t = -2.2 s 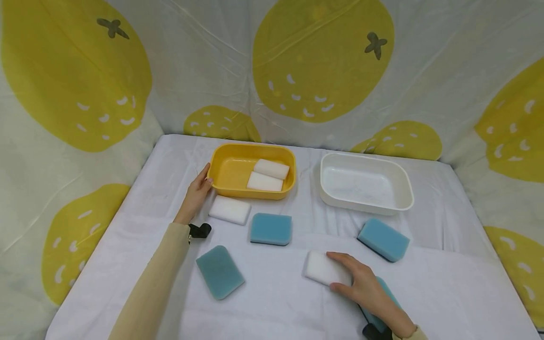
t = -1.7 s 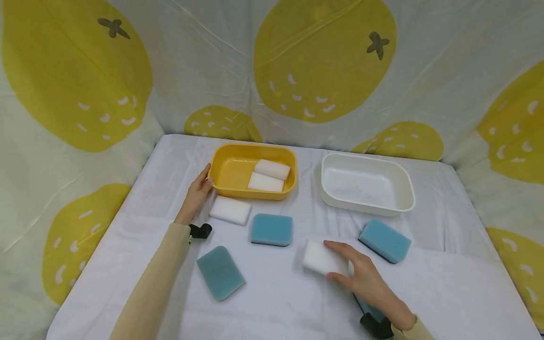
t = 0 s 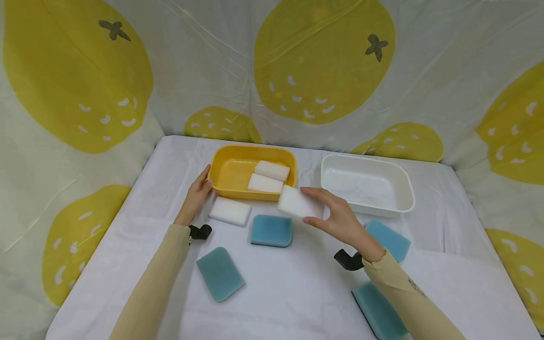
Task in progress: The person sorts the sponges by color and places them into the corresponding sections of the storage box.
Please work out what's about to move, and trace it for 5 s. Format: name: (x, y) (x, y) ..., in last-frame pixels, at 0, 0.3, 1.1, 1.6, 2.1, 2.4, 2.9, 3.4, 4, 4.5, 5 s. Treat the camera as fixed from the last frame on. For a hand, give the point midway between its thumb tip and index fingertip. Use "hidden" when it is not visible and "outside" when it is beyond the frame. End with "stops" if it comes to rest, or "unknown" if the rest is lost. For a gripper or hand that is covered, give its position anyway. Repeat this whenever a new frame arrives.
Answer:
white sponge: (302, 204) (297, 199) (289, 186) (281, 179) (275, 174) (271, 173) (269, 173) (268, 175) (267, 181) stops
right hand: (308, 206) (304, 200) (294, 186) (286, 179) (280, 175) (277, 173) (274, 173) (273, 175) (273, 177) (281, 172) (289, 169)

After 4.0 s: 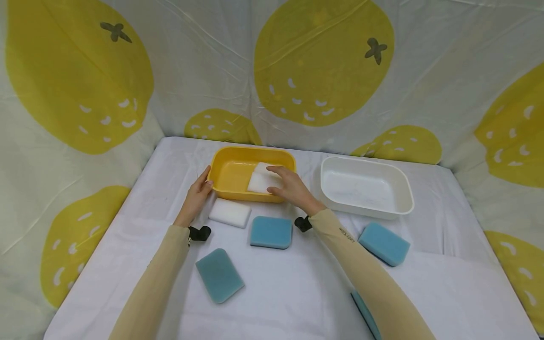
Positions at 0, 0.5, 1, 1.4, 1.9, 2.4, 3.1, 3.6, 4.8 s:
left hand: (216, 173) (216, 173) (213, 174) (211, 175) (207, 191) (214, 203) (220, 208) (221, 211) (224, 211)
right hand: (272, 179) (281, 174) (289, 171) (297, 168) (303, 171) (305, 174) (301, 180) stops

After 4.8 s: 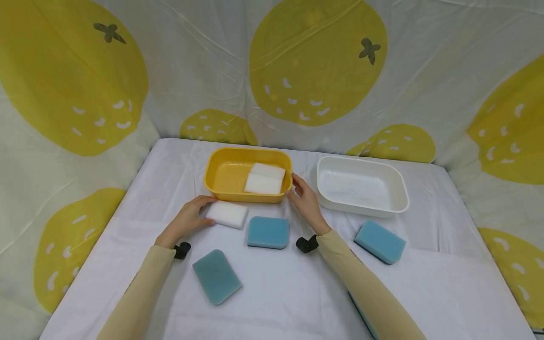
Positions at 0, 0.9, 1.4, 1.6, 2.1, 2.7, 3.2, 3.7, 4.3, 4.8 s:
white sponge: (227, 213) (224, 210) (226, 199) (229, 194) (228, 183) (227, 175) (228, 171) (229, 172) (229, 173) (231, 180)
left hand: (221, 212) (216, 209) (218, 200) (219, 196) (220, 185) (220, 177) (220, 174) stops

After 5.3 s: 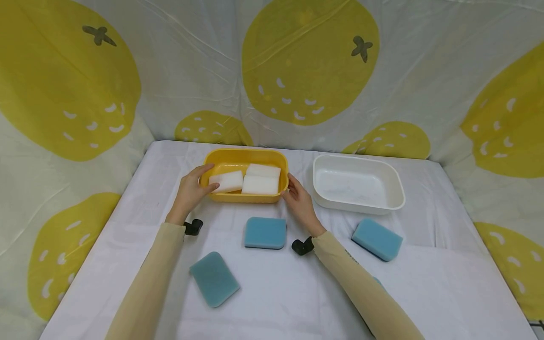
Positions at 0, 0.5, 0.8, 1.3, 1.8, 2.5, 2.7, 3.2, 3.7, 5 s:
blue sponge: (265, 232) (265, 232) (265, 232) (265, 232) (265, 232) (265, 232) (265, 232) (265, 232) (266, 233) (267, 221)
left hand: (221, 175) (227, 178) (231, 182) (238, 193) (244, 208) (253, 225) (255, 226) (259, 229) (260, 231) (259, 219)
right hand: (291, 182) (296, 180) (303, 179) (333, 173) (374, 171) (408, 180) (413, 183) (411, 191) stops

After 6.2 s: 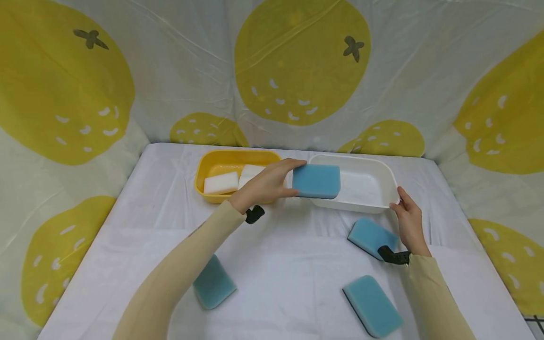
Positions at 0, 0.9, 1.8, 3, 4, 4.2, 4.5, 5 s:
blue sponge: (316, 181) (331, 176) (336, 175) (339, 181) (336, 189) stops
left hand: (309, 178) (325, 173) (332, 172) (336, 178) (337, 181) (336, 181) (336, 183) (332, 192)

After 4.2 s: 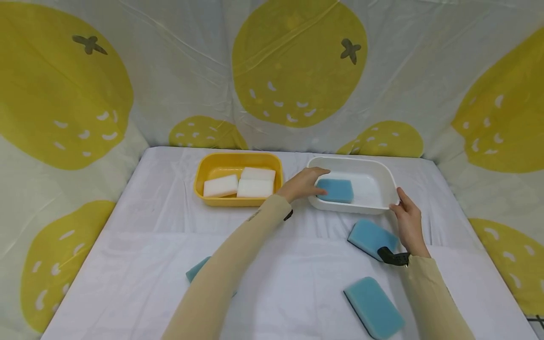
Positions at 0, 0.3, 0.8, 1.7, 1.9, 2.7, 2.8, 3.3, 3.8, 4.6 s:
left hand: (335, 182) (334, 184) (331, 193) (298, 218) (288, 226) (253, 252) (247, 254) (227, 266) (220, 274) (215, 281)

